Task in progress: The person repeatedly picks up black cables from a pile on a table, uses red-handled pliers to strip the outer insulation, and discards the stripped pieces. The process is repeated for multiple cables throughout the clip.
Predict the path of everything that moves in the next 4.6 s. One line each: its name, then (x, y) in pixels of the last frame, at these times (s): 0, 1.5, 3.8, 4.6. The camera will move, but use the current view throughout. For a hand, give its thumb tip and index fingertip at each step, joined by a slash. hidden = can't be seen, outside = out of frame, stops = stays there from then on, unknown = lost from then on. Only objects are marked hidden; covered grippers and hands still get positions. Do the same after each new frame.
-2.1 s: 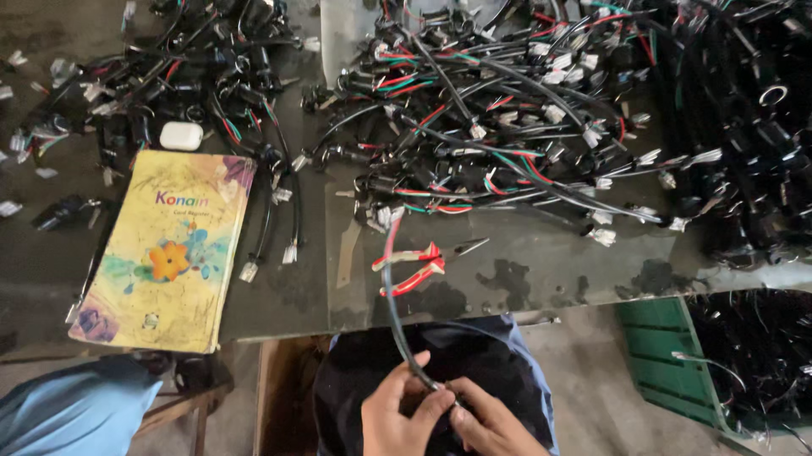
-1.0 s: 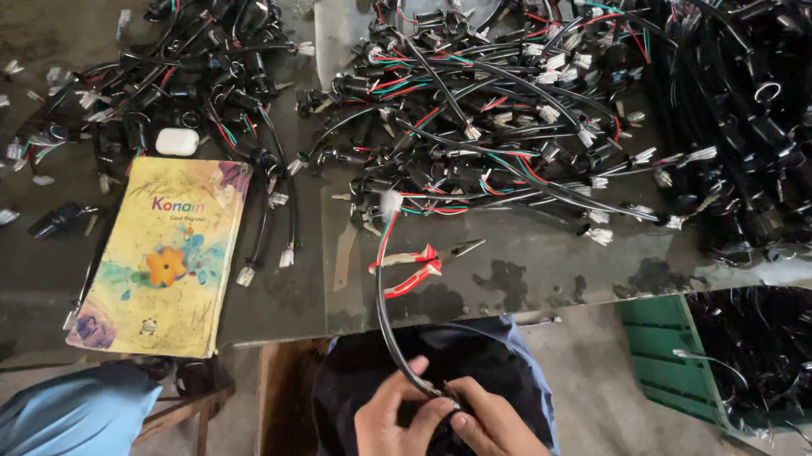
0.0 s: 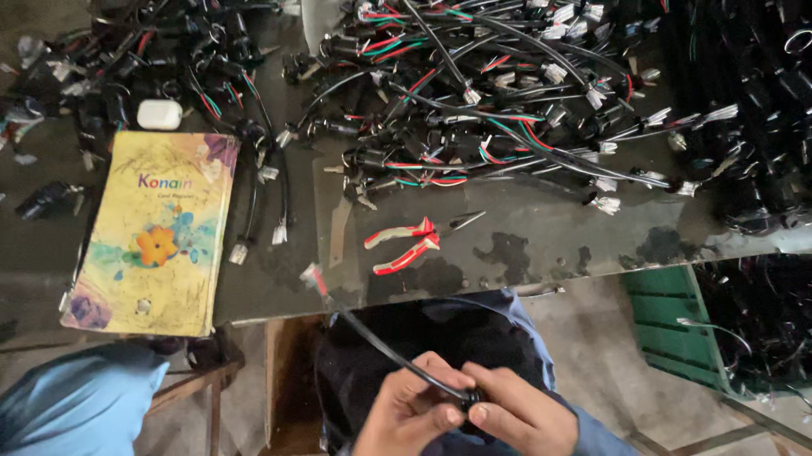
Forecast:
red-handled pliers: (420, 239) (450, 374) (431, 319) (430, 255)
black cable with key switch: (400, 360) (432, 307) hidden hidden
left hand: (453, 416)/(460, 390) (450, 393)/(439, 372) (443, 333)/(426, 313) (450, 258)/(419, 243)
right hand: (478, 412)/(465, 374) (480, 368)/(474, 334) (706, 236)/(732, 226) (470, 112)/(504, 47)

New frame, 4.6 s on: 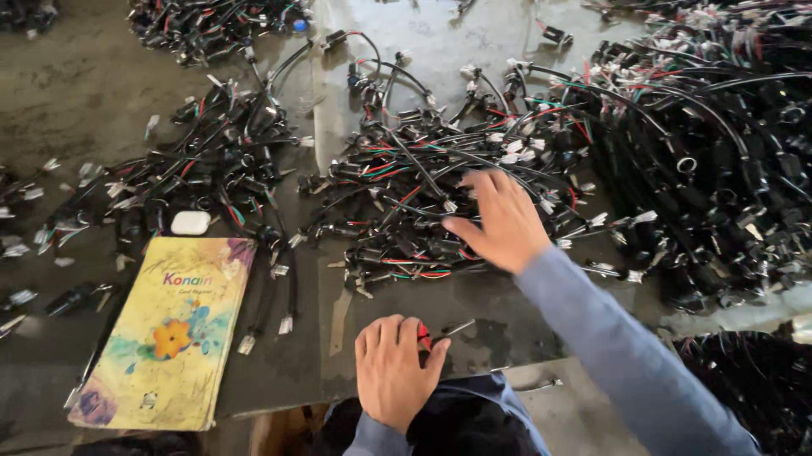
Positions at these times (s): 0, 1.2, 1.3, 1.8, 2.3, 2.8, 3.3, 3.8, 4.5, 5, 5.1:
red-handled pliers: (426, 338) (432, 320) (431, 319) (430, 317) (423, 319) stops
black cable with key switch: hidden (420, 210) (430, 181) (523, 196) (629, 326) (487, 391) (516, 430) (345, 435) (395, 411) (412, 413) (424, 412)
left hand: (444, 342)/(417, 330) (449, 335)/(426, 305) (450, 336)/(426, 306) (448, 333)/(426, 307) (405, 281)/(392, 302) (436, 409)/(432, 418) (431, 425)/(431, 421) (405, 430)/(413, 417) (435, 447)/(424, 422) outside/(425, 435) outside/(429, 436)
right hand: (451, 224)/(472, 181) (411, 212)/(428, 209) (429, 177)/(439, 179) (518, 211)/(511, 196) (580, 364)/(596, 331) (557, 384)/(513, 377) (561, 382)/(533, 397) outside/(451, 450) outside/(446, 439) outside/(447, 431) outside/(453, 436)

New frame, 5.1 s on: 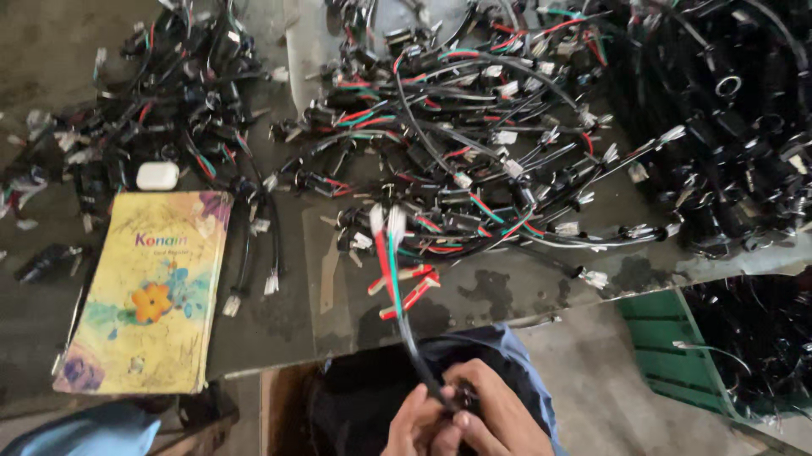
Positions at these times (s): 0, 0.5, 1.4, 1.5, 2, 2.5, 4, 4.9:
red-handled pliers: (419, 281) (419, 281) (411, 347) (419, 401) (463, 407) (449, 409) (452, 400) (420, 293)
black cable with key switch: (421, 365) (385, 384) (455, 325) (451, 337) (416, 363) (427, 349) (416, 349) hidden
left hand: (447, 416)/(427, 388) (445, 431)/(451, 411) (414, 361)/(400, 348) (427, 403)/(423, 389) (474, 421)/(464, 394) (451, 436)/(441, 402) (457, 418)/(446, 401) (458, 417)/(445, 389)
right hand: (457, 425)/(452, 388) (458, 434)/(465, 406) (491, 397)/(497, 362) (494, 416)/(494, 379) (487, 415)/(467, 376) (476, 402)/(466, 368) (465, 408)/(470, 378) (549, 211)/(557, 206)

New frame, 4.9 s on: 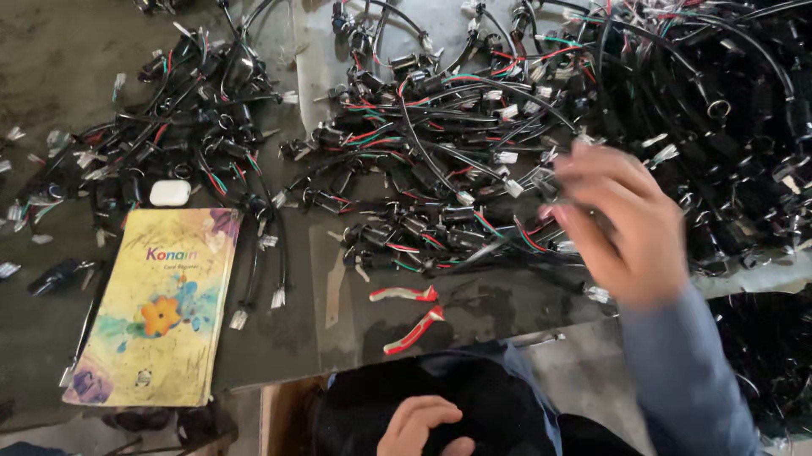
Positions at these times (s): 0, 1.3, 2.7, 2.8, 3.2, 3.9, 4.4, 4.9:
red-handled pliers: (422, 308) (422, 308) (422, 308) (422, 308) (422, 308) (422, 308) (422, 308) (435, 342)
black cable with key switch: hidden (407, 392) (401, 362) (412, 362) (418, 371) (401, 395) (399, 408) (484, 310)
left hand: (469, 429)/(456, 401) (408, 427)/(436, 431) (432, 394)/(433, 386) (438, 396)/(438, 385) (457, 409)/(439, 373) (466, 418)/(468, 395) (478, 443)/(479, 427) (439, 355)/(428, 344)
right hand: (556, 225)/(563, 220) (455, 453)/(446, 425) (451, 427)/(454, 407) (452, 429)/(453, 401) (463, 426)/(460, 391) (465, 425)/(463, 400) (484, 443)/(471, 438) (505, 378)/(501, 356)

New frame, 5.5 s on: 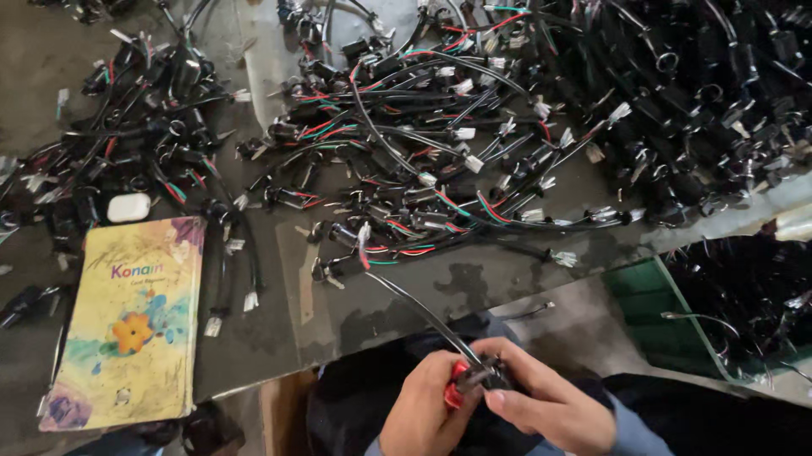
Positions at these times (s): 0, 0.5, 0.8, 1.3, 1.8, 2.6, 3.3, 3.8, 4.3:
red-handled pliers: (462, 383) (456, 379) (458, 378) (460, 370) (467, 392) (390, 283) (413, 297) (399, 302) (399, 302)
black cable with key switch: (435, 322) (440, 312) (438, 308) (428, 315) (432, 368) hidden hidden hidden hidden
black cable with key switch: hidden hidden hidden hidden hidden hidden (499, 195) (466, 286) (488, 377)
left hand: (474, 391)/(464, 372) (449, 393)/(442, 374) (456, 399)/(447, 375) (464, 391)/(452, 366) (474, 385)/(469, 362) (413, 306)/(385, 285) (429, 318)/(403, 280) (418, 356)/(397, 318) (459, 405)/(467, 398)
right hand: (487, 389)/(472, 347) (480, 371)/(474, 345) (483, 371)/(475, 348) (486, 369)/(488, 335) (499, 436)/(487, 404) (550, 218)/(566, 208) (484, 224)/(483, 209) (448, 314)/(445, 302) (495, 318)/(476, 318)

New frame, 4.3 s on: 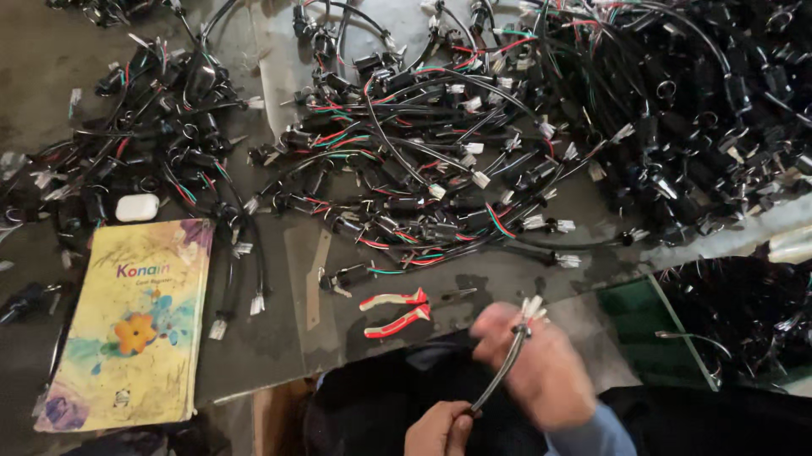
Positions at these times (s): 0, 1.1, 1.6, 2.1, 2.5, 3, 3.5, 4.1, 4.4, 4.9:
black cable with key switch: (494, 384) (492, 391) (347, 403) (399, 395) (412, 418) (381, 413) (377, 386) (381, 374) (367, 427) (372, 422)
left hand: (463, 412)/(471, 406) (459, 421)/(455, 409) (353, 425)/(383, 421) (423, 403)/(410, 387) (444, 417)/(432, 402) (428, 411)/(410, 389) (439, 424)/(417, 405) (436, 430)/(425, 410) (449, 429)/(438, 409) (449, 439)/(439, 405)
right hand: (504, 325)/(484, 325) (495, 342)/(482, 350) (437, 427)/(428, 421) (435, 426)/(428, 393) (457, 388)/(425, 391) (439, 427)/(435, 392) (437, 451)/(431, 410) (442, 439)/(439, 400) (449, 441)/(444, 412) (448, 438)/(450, 413)

